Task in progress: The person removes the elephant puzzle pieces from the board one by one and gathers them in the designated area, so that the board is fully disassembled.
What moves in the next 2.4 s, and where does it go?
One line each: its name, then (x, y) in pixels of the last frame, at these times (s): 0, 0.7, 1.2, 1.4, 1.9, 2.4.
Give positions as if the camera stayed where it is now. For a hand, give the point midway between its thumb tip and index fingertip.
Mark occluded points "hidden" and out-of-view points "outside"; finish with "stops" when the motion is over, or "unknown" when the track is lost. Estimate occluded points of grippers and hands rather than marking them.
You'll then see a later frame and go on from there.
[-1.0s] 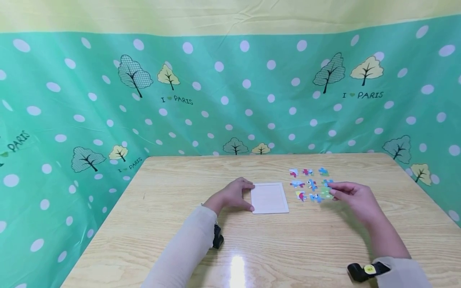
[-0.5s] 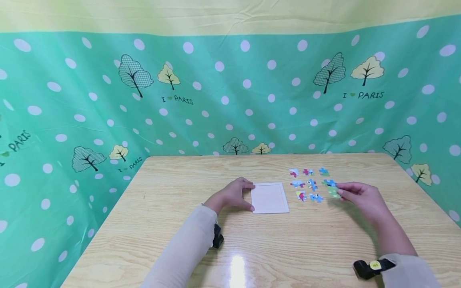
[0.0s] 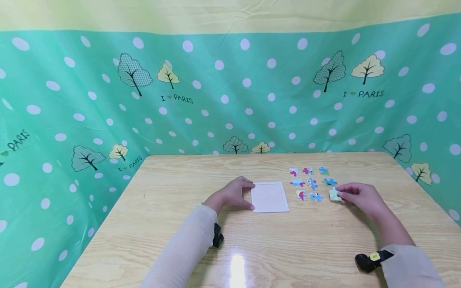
left hand: (252, 198) (252, 198) (252, 198) (252, 198) (250, 194) (243, 190)

